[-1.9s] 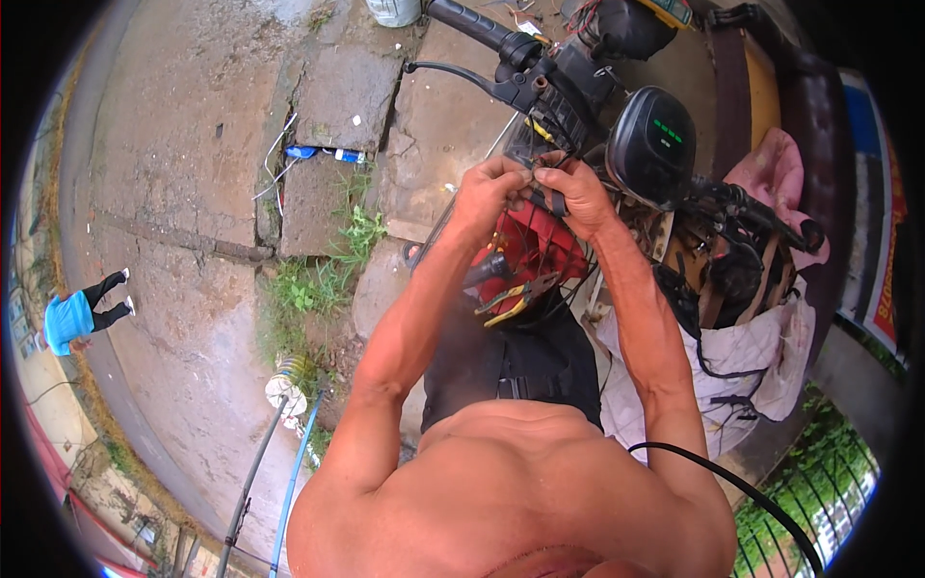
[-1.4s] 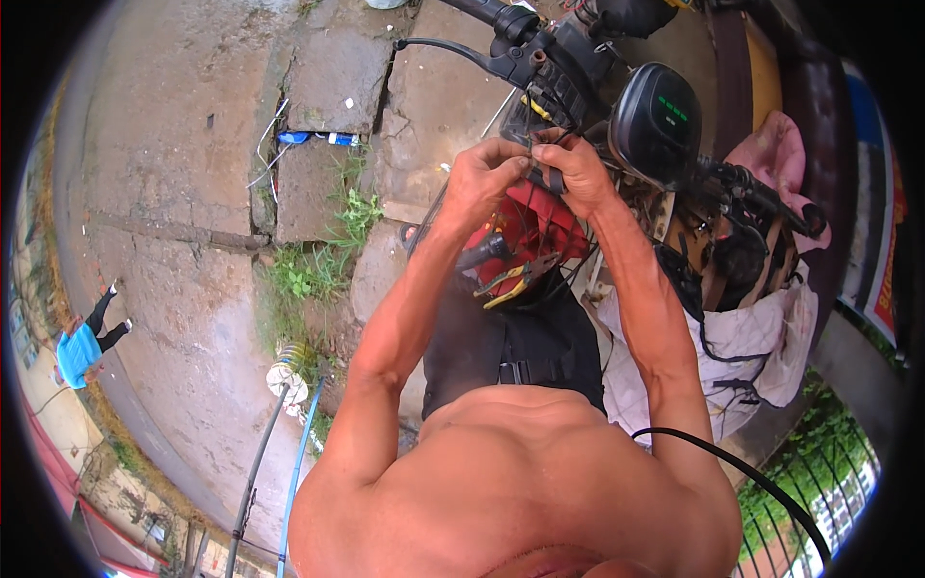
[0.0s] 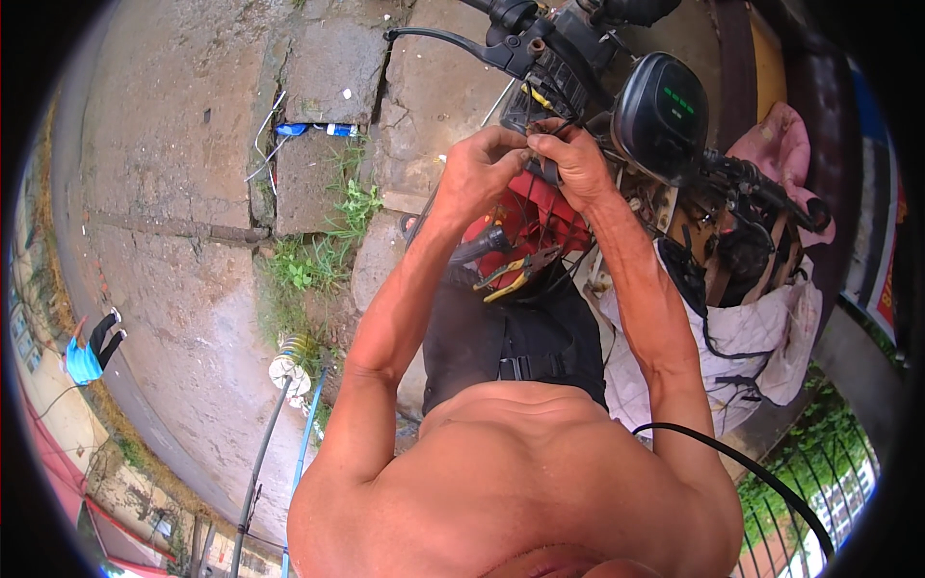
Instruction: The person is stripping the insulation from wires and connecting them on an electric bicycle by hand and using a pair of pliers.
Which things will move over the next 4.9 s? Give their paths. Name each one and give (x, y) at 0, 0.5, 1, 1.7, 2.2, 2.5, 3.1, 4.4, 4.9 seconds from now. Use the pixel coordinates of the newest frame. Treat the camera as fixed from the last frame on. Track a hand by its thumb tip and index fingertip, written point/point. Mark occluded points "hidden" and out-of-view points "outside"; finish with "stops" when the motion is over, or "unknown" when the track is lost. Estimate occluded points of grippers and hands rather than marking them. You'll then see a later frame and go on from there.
left hand: (522, 153)/(523, 147) (514, 145)/(527, 151) (514, 154)/(511, 131) (521, 148)/(520, 150) (510, 148)/(508, 146) (520, 148)/(519, 135) (514, 138)/(526, 157) (521, 153)/(514, 141) (519, 141)/(524, 163)

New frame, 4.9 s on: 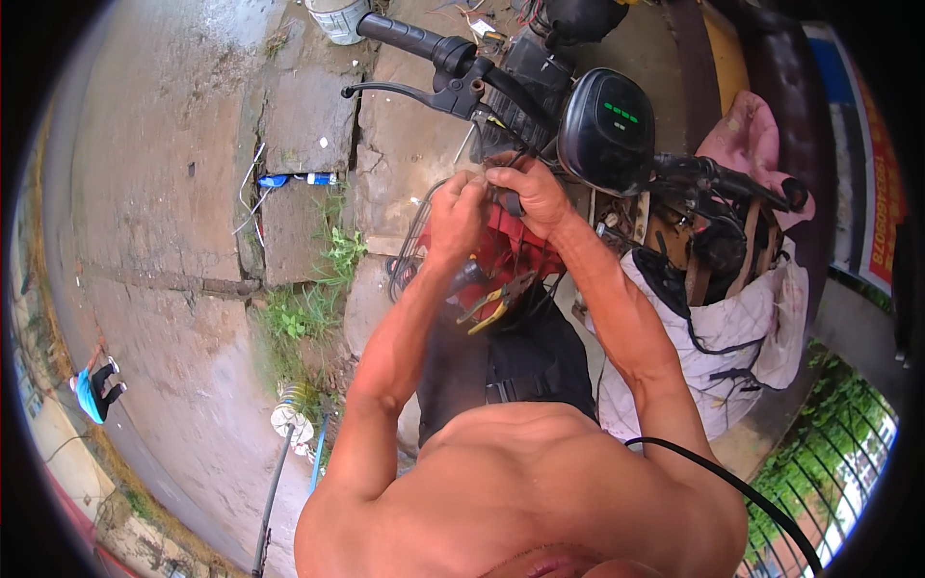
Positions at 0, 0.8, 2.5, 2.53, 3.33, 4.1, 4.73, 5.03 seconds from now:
black electric bicycle: (552, 142) (550, 141) (577, 160) (576, 162) (572, 166) (586, 157) (596, 161) (570, 159)
black-sleeved wire bundle: (491, 182) (510, 196) stops
left hand: (478, 177)/(485, 197) (429, 23)/(422, 22) (470, 23)/(451, 41) (469, 23)/(451, 41) (467, 25)/(450, 38) (457, 46)/(472, 41) (468, 26)/(463, 40) (476, 25)/(449, 36)
right hand: (492, 172)/(483, 168) (752, 170)/(745, 156) (753, 136)/(749, 137) (752, 135)/(747, 136) (749, 139)/(748, 145) (746, 133)/(745, 138) (750, 142)/(750, 147) (745, 137)/(747, 146)

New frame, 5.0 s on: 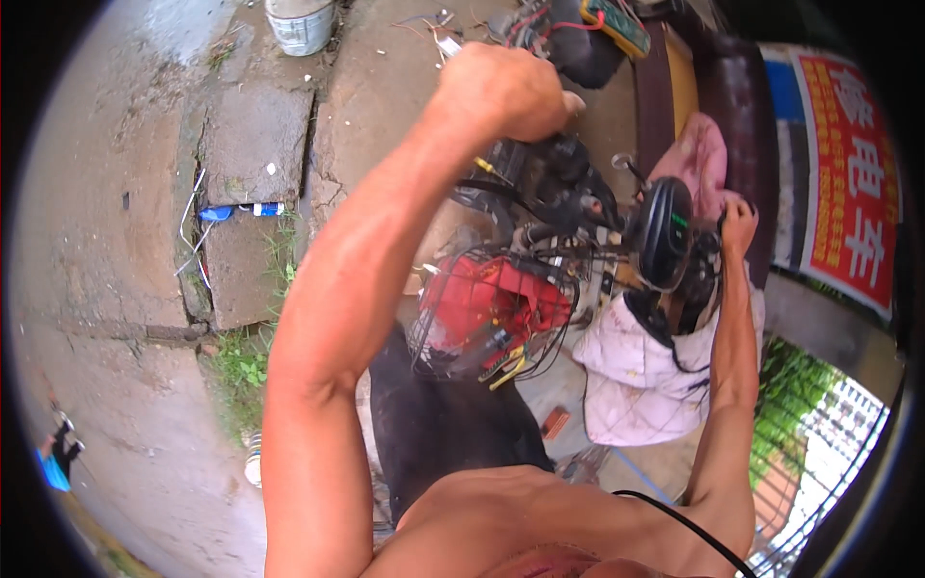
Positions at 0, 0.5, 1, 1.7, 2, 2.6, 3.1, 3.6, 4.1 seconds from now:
black electric bicycle: (578, 217) (572, 224) (578, 220) (577, 227) (550, 213) stops
left hand: (574, 107)/(523, 102) (536, 94)/(502, 85) (540, 92)/(501, 85) (532, 98)/(504, 83) (564, 199)/(569, 185) (555, 275)/(559, 265) (546, 282)/(546, 272) (546, 291)/(548, 281) (546, 286)/(540, 277)
right hand: (730, 198)/(729, 202) (719, 184)/(717, 183) (718, 186)/(716, 184) (716, 184)/(713, 182) (716, 183)/(714, 180) (716, 179)/(714, 176) (714, 180)/(711, 177) (716, 178)/(714, 175) (729, 182)/(724, 177)

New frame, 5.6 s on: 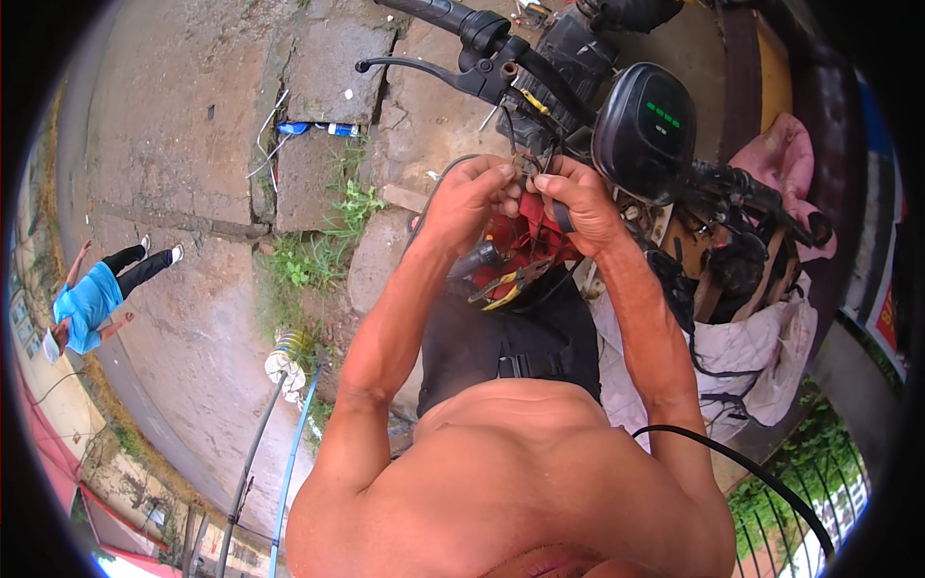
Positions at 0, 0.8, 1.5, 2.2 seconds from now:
left hand: (507, 167)/(514, 175) (519, 190)/(520, 188) (525, 191)/(525, 194) (524, 195)/(531, 202)

